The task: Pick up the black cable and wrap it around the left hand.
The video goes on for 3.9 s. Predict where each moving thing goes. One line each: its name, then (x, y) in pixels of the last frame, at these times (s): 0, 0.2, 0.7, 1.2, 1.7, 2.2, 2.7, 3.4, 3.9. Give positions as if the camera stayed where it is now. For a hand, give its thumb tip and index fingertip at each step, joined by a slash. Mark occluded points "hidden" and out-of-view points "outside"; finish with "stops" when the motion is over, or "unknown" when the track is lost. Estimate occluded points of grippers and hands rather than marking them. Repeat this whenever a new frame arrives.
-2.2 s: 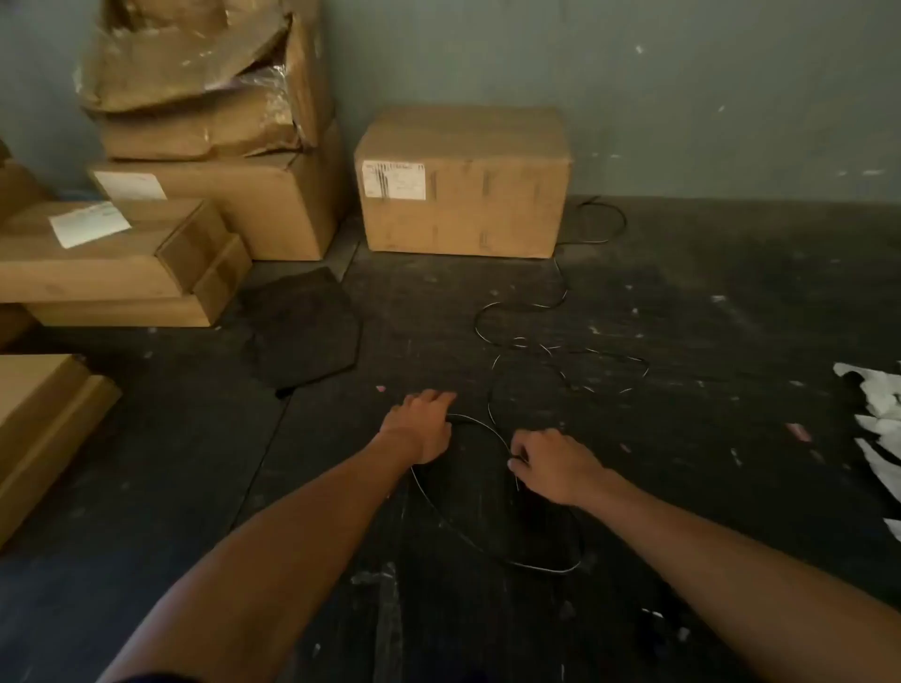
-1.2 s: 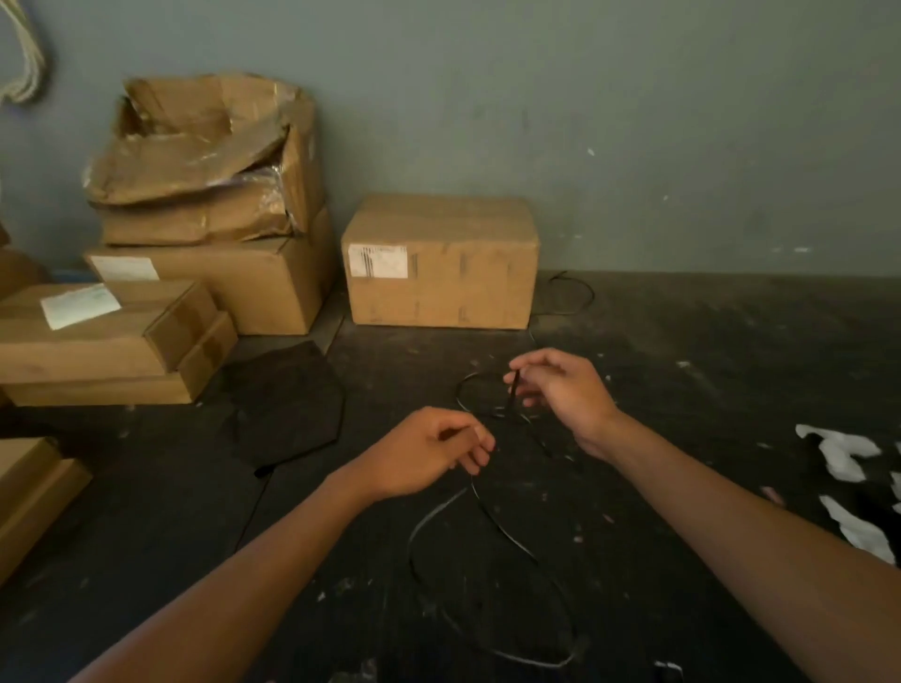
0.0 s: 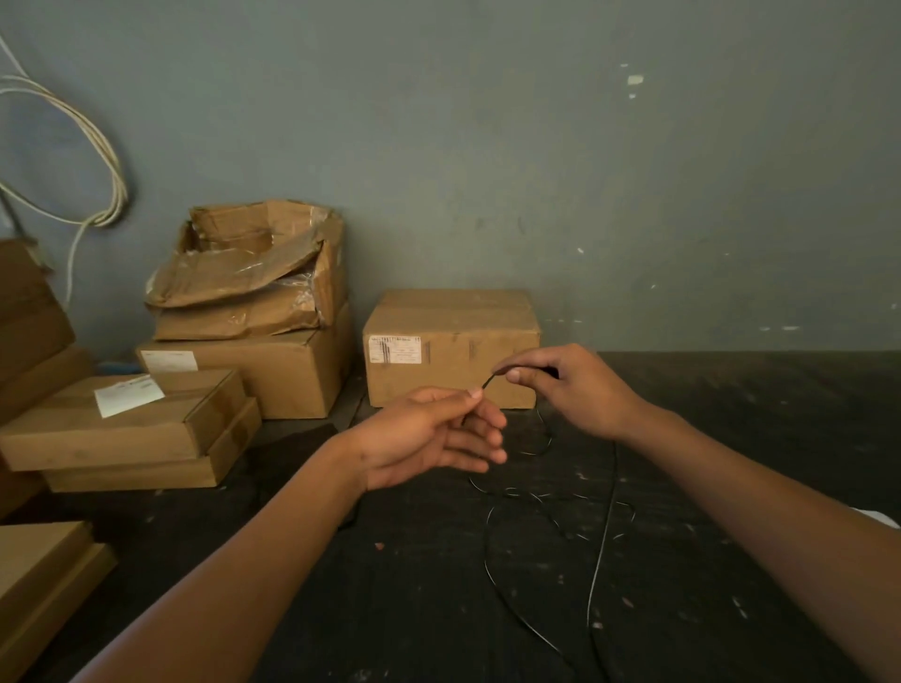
black cable: (542, 521) (543, 521) (547, 505) (544, 506) (562, 466) (617, 473) (486, 419) (469, 415) (492, 412)
left hand: (482, 389)/(505, 419) (498, 376)/(538, 405) (456, 289)/(499, 281) (416, 319)/(443, 309) (480, 371)/(510, 359) (527, 395)/(583, 395) (490, 266)/(562, 281) (460, 336)/(513, 364) (509, 376)/(556, 383)
right hand: (506, 373)/(489, 366) (507, 360)/(489, 354) (493, 408)/(471, 409) (451, 429)/(444, 454) (500, 314)/(491, 347) (526, 313)/(538, 331) (482, 462)/(468, 468) (499, 392)/(495, 390) (525, 332)/(518, 341)

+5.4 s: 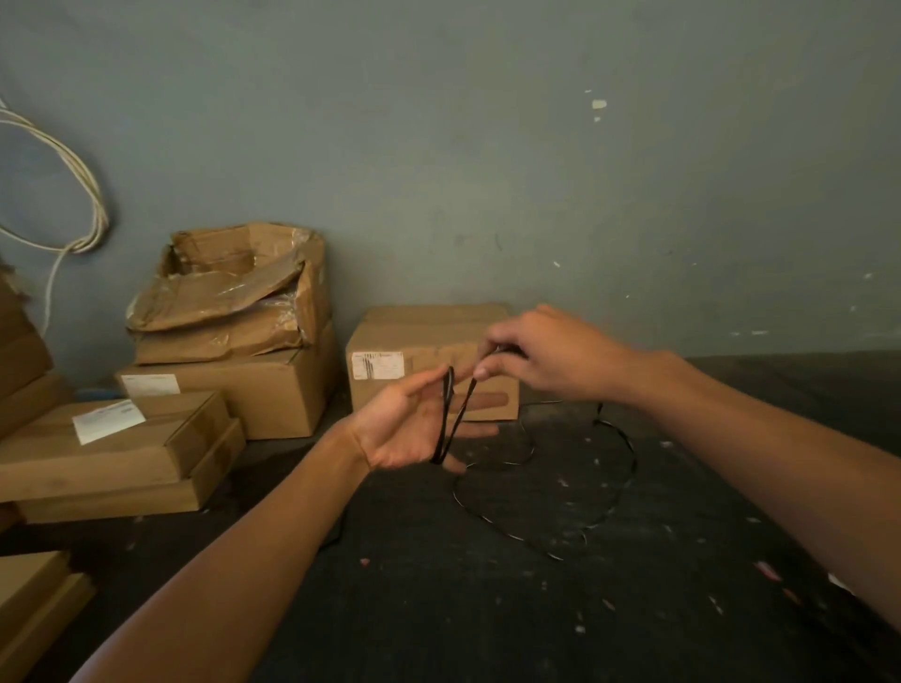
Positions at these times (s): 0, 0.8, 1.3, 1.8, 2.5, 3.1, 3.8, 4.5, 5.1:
black cable: (450, 423) (489, 389) (455, 365) (448, 403) (481, 414) (464, 360) (441, 386) (475, 406) (454, 343)
left hand: (454, 369)/(493, 370) (504, 336)/(564, 331) (459, 305)/(504, 296) (454, 355)/(493, 353) (502, 368)/(559, 366) (471, 304)/(519, 293) (442, 337)/(476, 329) (490, 358)/(547, 353) (453, 289)/(504, 274)
right hand: (470, 366)/(474, 368) (528, 414)/(503, 402) (438, 500)/(439, 518) (460, 401)/(471, 408) (514, 332)/(503, 341) (453, 457)/(446, 481) (467, 384)/(476, 402) (524, 320)/(517, 330) (464, 458)/(448, 465)

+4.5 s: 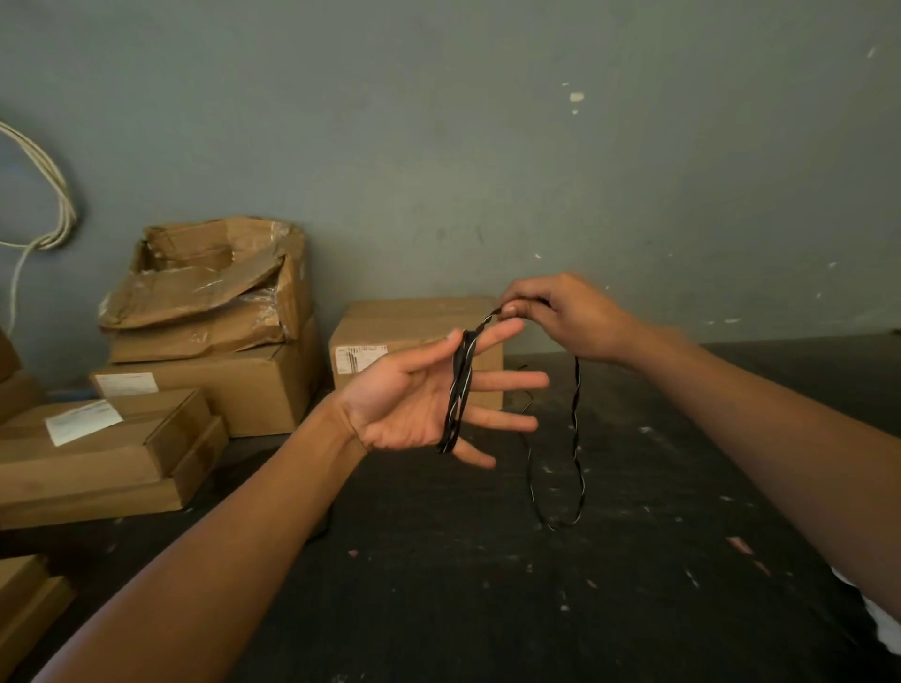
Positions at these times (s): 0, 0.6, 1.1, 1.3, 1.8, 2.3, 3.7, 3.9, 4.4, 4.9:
black cable: (459, 391) (438, 331) (426, 357) (437, 383) (471, 414) (465, 376) (481, 415) (476, 417) (457, 326) (428, 305)
left hand: (472, 344)/(528, 338) (435, 277)/(484, 262) (415, 308)/(448, 298) (438, 336)/(471, 331) (485, 367)/(531, 366) (477, 324)/(532, 316) (489, 370)/(531, 367) (491, 371)/(540, 367) (460, 273)/(518, 256) (416, 252)/(458, 238)
right hand: (506, 308)/(498, 318) (449, 444)/(434, 452) (437, 427)/(445, 449) (459, 380)/(474, 391) (489, 328)/(491, 332) (489, 397)/(465, 389) (491, 332)/(498, 325) (502, 312)/(502, 314) (481, 359)/(466, 367) (429, 427)/(425, 441)

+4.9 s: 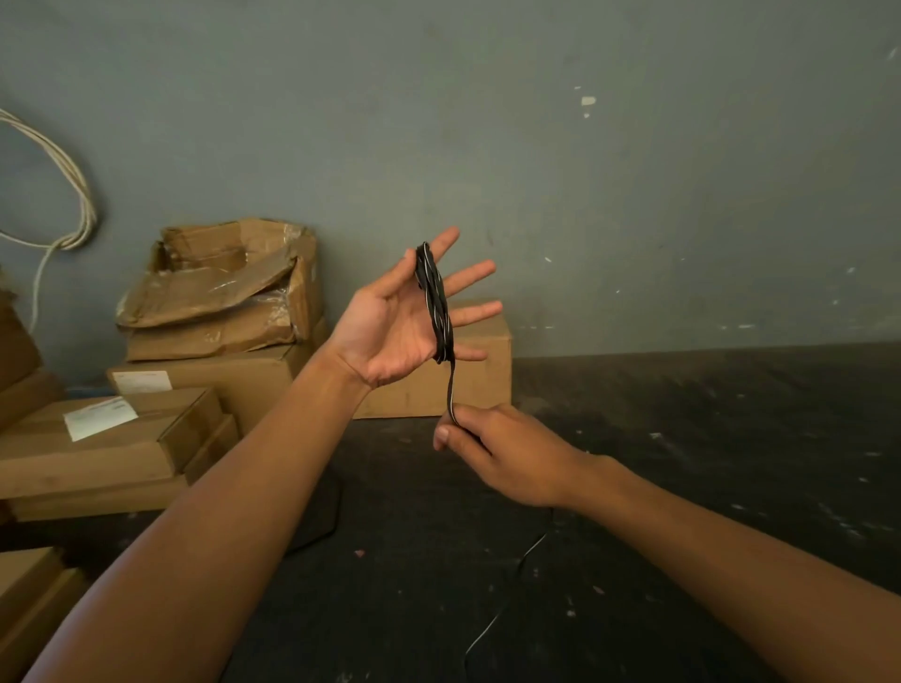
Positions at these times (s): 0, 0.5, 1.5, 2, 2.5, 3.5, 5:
black cable: (436, 307) (456, 376) (480, 347) (445, 326) (426, 361) (463, 367) (438, 390)
left hand: (425, 255)/(467, 241) (454, 332)/(489, 334) (493, 296)/(556, 285) (446, 277)/(489, 269) (425, 312)/(462, 305) (477, 318)/(542, 303) (438, 349)/(471, 343)
right hand: (436, 429)/(431, 442) (465, 349)/(476, 349) (496, 390)/(486, 413) (422, 468)/(416, 487) (461, 359)/(477, 383) (509, 329)/(511, 343) (468, 336)/(484, 355)

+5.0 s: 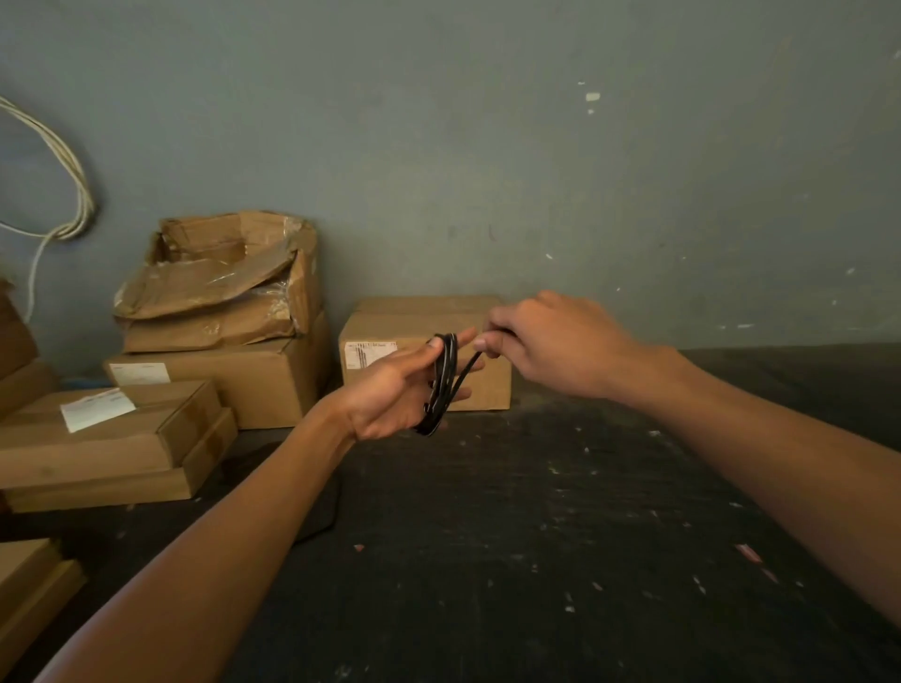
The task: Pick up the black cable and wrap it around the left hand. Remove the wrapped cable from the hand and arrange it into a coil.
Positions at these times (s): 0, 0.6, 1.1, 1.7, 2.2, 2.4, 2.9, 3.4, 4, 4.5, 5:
black cable: (442, 384) (470, 411) (463, 389) (460, 398) (494, 407) (498, 415) (527, 473) (556, 638) outside (529, 610) (509, 544)
black strap with metal buckle: hidden hidden hidden hidden hidden hidden outside outside outside (530, 546) (515, 498)
left hand: (442, 344)/(475, 338) (487, 372)/(522, 410) (457, 340)/(446, 372) (446, 343)/(443, 372) (469, 356)/(479, 370) (470, 366)/(483, 380) (508, 431)/(514, 431) (535, 569)/(551, 573) (513, 624)/(525, 627) (519, 540)/(545, 549) (504, 491)/(518, 513)
right hand: (474, 331)/(489, 350) (500, 331)/(497, 339) (491, 343)/(495, 351) (476, 355)/(473, 347) (492, 375)/(494, 358) (497, 381)/(498, 370) (522, 440)/(527, 424) (555, 596)/(556, 581) outside (531, 562)/(529, 537) (516, 503)/(510, 491)

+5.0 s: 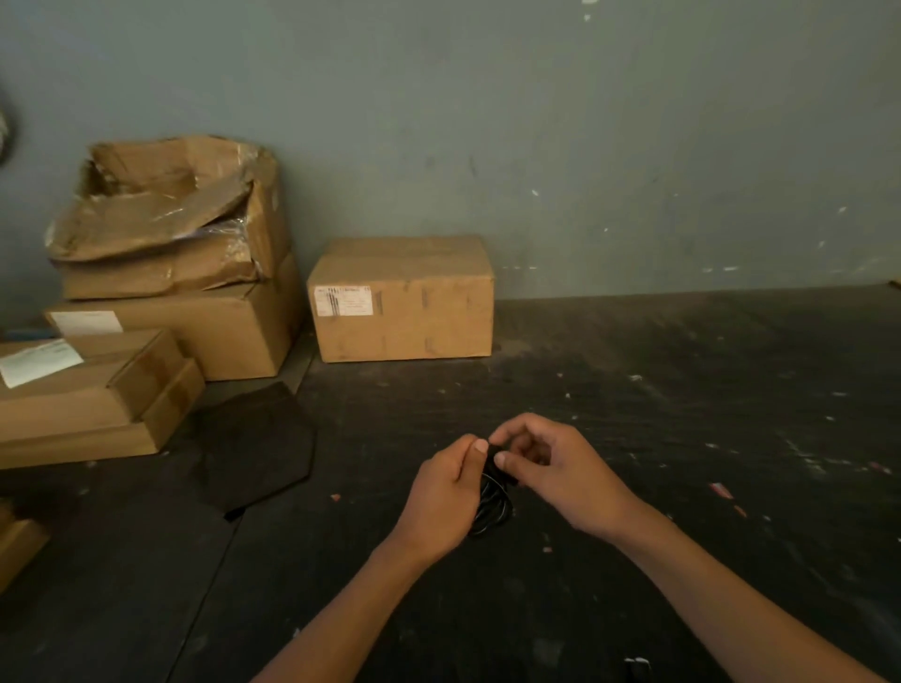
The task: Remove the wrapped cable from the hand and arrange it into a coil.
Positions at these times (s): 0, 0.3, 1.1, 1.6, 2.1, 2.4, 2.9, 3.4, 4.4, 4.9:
black cable: (489, 497) (481, 495) (480, 465) (473, 453) (493, 463) (493, 468) (474, 483) (473, 515) (488, 511) (491, 519)
black strap with metal buckle: (494, 455) (489, 444) (485, 431) (478, 484) (475, 436) (475, 442) (459, 446) (453, 463) (480, 470) (479, 482)
left hand: (483, 443)/(498, 465) (476, 426)/(493, 451) (468, 411)/(482, 430) (436, 397)/(447, 404) (470, 433)/(476, 434) (468, 439)/(465, 438) (454, 442)/(460, 453) (449, 453)/(466, 468) (477, 465)/(484, 484) (475, 465)/(482, 478)
right hand: (496, 455)/(489, 444) (498, 448)/(496, 446) (494, 448)/(494, 436) (477, 493)/(472, 498) (478, 466)/(471, 465) (482, 476)/(471, 469) (482, 484)/(472, 481) (491, 521)/(474, 477) (486, 469)/(490, 473) (488, 470)/(480, 457)

